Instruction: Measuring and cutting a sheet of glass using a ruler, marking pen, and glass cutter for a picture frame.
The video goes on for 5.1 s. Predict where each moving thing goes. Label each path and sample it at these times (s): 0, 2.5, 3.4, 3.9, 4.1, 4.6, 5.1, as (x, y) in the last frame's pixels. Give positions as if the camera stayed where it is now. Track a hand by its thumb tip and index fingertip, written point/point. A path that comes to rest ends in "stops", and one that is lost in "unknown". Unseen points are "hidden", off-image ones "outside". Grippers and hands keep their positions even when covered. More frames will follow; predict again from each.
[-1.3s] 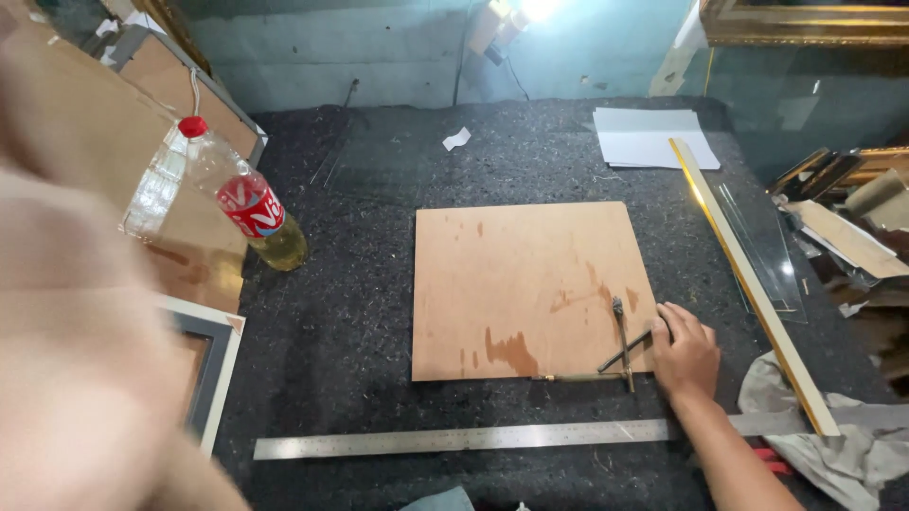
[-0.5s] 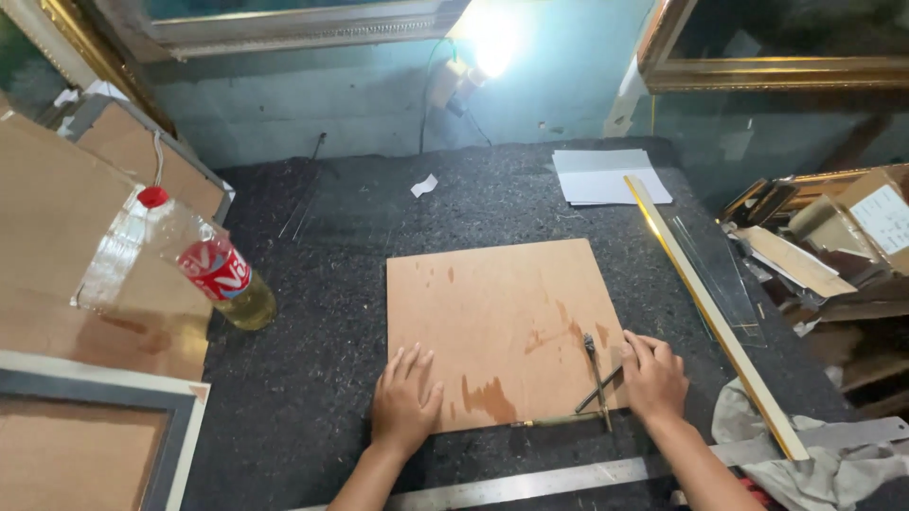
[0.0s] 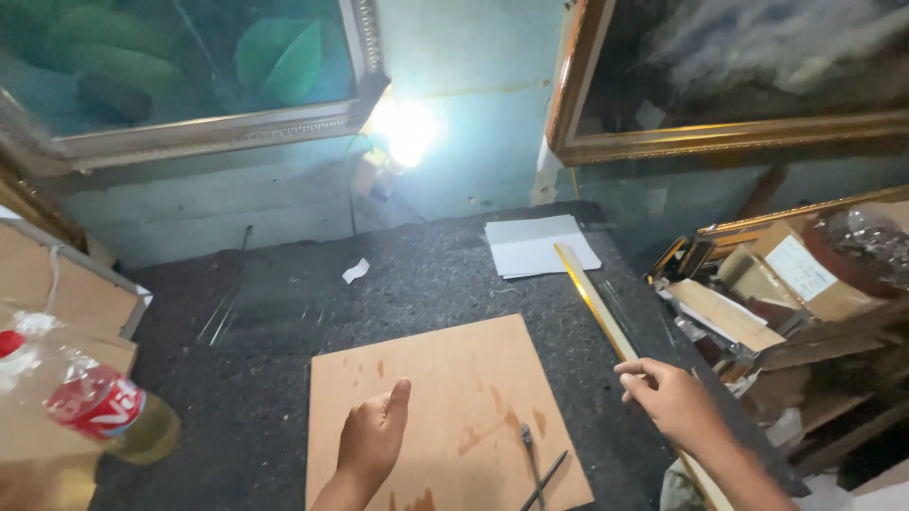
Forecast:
clear glass sheet: hidden (580, 191) (450, 350) (427, 384) (419, 401) (406, 410) (410, 416)
black marking pen: (544, 481) (544, 481) (544, 481) (544, 481) (544, 481) (532, 502) hidden
thin oil swab stick: (534, 464) (534, 464) (534, 464) (533, 459) (532, 456) (531, 450) outside
left hand: (405, 383)/(394, 432) (525, 308)/(517, 329) outside/(392, 498) outside/(398, 494) (389, 485)/(389, 460) (389, 490)/(394, 457) (394, 502)/(404, 478)
right hand: (626, 375)/(616, 377) (595, 176)/(595, 181) (444, 372)/(442, 371) (446, 424)/(417, 407) (448, 443)/(420, 424) (525, 487)/(527, 472) outside/(566, 510)

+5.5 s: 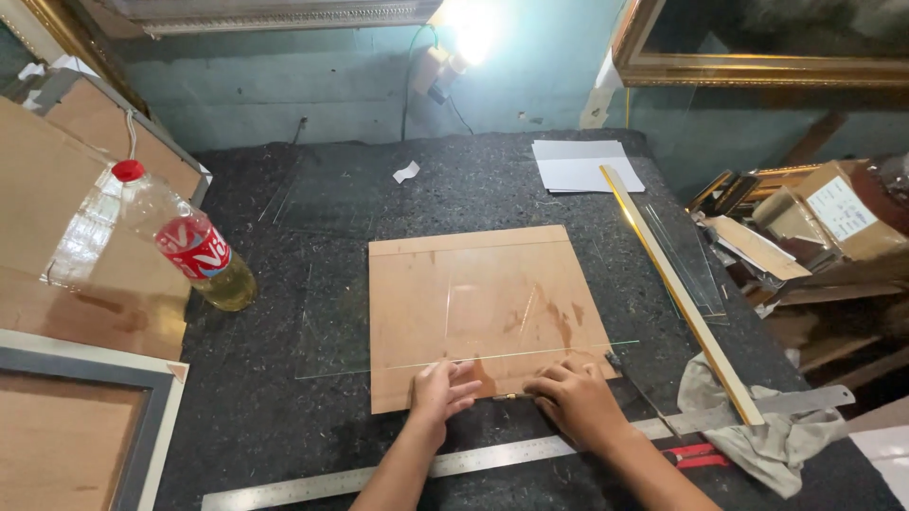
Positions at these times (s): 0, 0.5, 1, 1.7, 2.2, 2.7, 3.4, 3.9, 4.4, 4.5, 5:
long steel ruler: (540, 449) (544, 452) (501, 451) (487, 388) (612, 339) (590, 335) (585, 334) (577, 333) (580, 333) (579, 332) (583, 382)
left hand: (452, 367)/(462, 363) (441, 358)/(448, 385) (488, 410)/(464, 422) (460, 344)/(411, 374) (366, 355)/(335, 336) (330, 368)/(289, 378) (334, 369)/(279, 378) (336, 377)/(286, 384) (326, 377)/(282, 389) (319, 377)/(277, 387) (386, 385)/(380, 392)
right hand: (535, 399)/(526, 393) (514, 466)/(510, 439) (500, 454)/(468, 433) (466, 397)/(459, 376) (566, 348)/(557, 327) (546, 350)/(538, 329) (549, 348)/(539, 328) (548, 348)/(540, 327) (548, 348)/(542, 327) (551, 347)/(542, 327) (529, 406)/(513, 378)

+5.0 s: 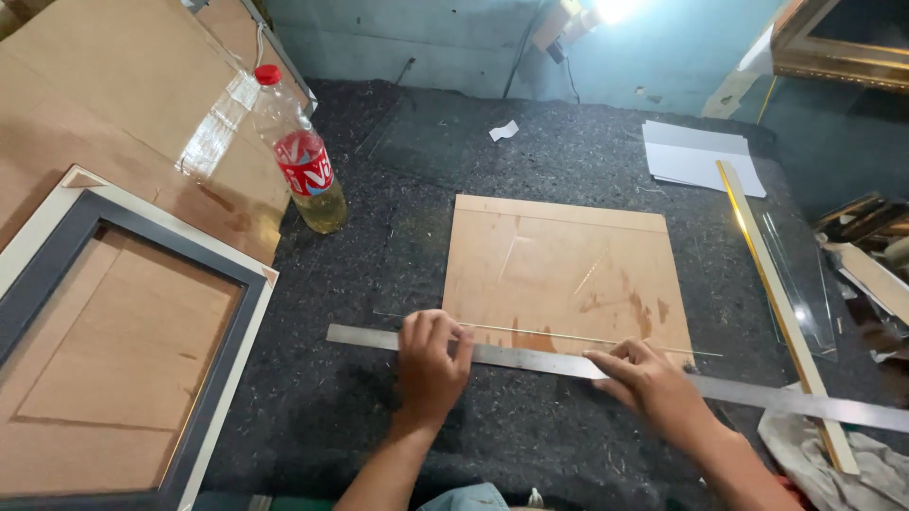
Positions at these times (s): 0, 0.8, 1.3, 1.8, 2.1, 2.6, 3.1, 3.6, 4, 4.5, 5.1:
clear glass sheet: (544, 271) (543, 271) (546, 255) (550, 257) (547, 261) (553, 254) (609, 112) (777, 78) (581, 229) (553, 265) (550, 267)
long steel ruler: (653, 378) (627, 407) stops
left hand: (467, 328)/(459, 333) (424, 307)/(407, 319) (410, 287)/(396, 288) (371, 267)/(366, 279) (326, 286)/(334, 294) (319, 306)/(360, 296) (439, 237)/(457, 243) (477, 222)/(483, 240) (414, 268)/(425, 277) (399, 257)/(408, 264) (410, 260)/(395, 247)
right hand: (598, 385)/(587, 354) (518, 346)/(515, 320) (542, 303)/(515, 265) (541, 299)/(513, 269) (539, 305)/(510, 270) (548, 285)/(518, 256) (641, 129)/(632, 96) (740, 151)/(749, 132) (613, 282)/(619, 262) (584, 305)/(569, 302) (576, 368)/(588, 367)

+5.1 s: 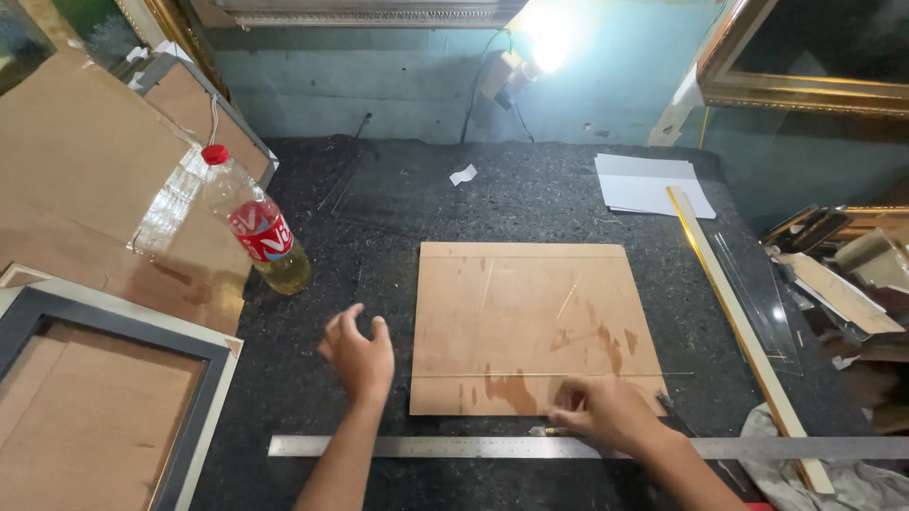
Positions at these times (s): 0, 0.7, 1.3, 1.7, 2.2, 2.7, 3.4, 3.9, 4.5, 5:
long steel ruler: (604, 447) (591, 425) (637, 341) (641, 350) (641, 357) (641, 360) (637, 358) (629, 357) stops
black marking pen: hidden hidden hidden (656, 460) (656, 460) (656, 460) (656, 460) (663, 449) (583, 328) (553, 326)
left hand: (376, 321)/(361, 308) (496, 449)/(482, 432) (373, 356)/(336, 359) (380, 358)/(340, 367) stops
right hand: (552, 417)/(564, 414) (565, 452)/(584, 422) (619, 353)/(619, 335) (611, 362)/(609, 345) (608, 367)/(609, 347) (601, 370)/(603, 351) (660, 418)/(648, 406) (670, 462)/(666, 448) (580, 315)/(571, 312) (529, 330)/(528, 332)

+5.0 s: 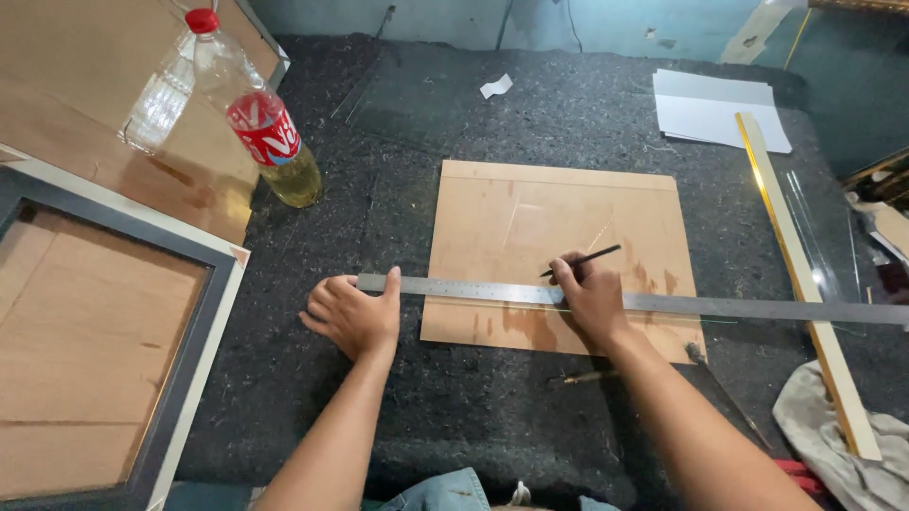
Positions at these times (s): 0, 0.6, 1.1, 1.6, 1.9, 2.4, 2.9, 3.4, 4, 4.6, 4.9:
long steel ruler: (660, 304) (667, 304) (666, 304) (670, 305) (670, 304) (676, 244) (665, 180) (644, 182) (642, 188) stops
black marking pen: (582, 260) (573, 262) (572, 264) (583, 261) (647, 304) (672, 251) (665, 188) (634, 182) (588, 162) (570, 167) (570, 167)
left hand: (390, 277)/(352, 284) (390, 278)/(352, 284) (391, 278)/(353, 284) (393, 278)/(354, 284) (398, 281)/(353, 284) (404, 225)/(355, 229) (415, 182)/(365, 190) (405, 179)/(371, 187) stops
right hand: (554, 263)/(553, 266) (546, 265)/(547, 273) (545, 269)/(545, 277) (555, 261)/(552, 267) (619, 302)/(610, 294) (639, 253)/(631, 242) (635, 195)/(628, 184) (609, 197)/(603, 176) (566, 162)/(562, 170) (550, 170)/(548, 177) (548, 169)/(547, 173)

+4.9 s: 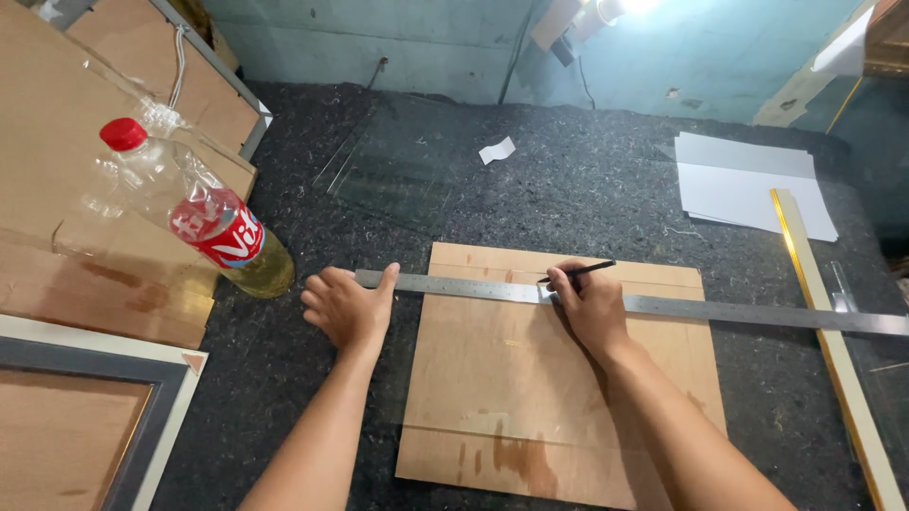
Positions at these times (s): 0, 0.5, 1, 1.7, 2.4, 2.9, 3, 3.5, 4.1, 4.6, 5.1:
clear glass sheet: (541, 352) (541, 352) (541, 352) (541, 352) (541, 352) (541, 352) (541, 352) (541, 352) (524, 348) (514, 358) (505, 356)
long steel ruler: (660, 307) (663, 306) (706, 313) outside outside outside stops
black marking pen: (578, 271) (579, 270) (677, 312) outside outside outside outside outside (738, 431) (729, 453) (567, 406)
left hand: (391, 271)/(348, 280) (393, 271)/(348, 280) (426, 278)/(389, 270) outside outside (402, 500)/(382, 476) (398, 494)/(379, 474) (378, 487)/(358, 475) (325, 373)/(309, 362) (313, 374)/(289, 364) (465, 430)/(458, 389)
right hand: (553, 270)/(551, 273) (554, 270)/(552, 273) (654, 316)/(652, 294) outside outside outside outside (722, 506)/outside (719, 424)/(729, 416) (701, 443)/(714, 434) (549, 417)/(548, 404)

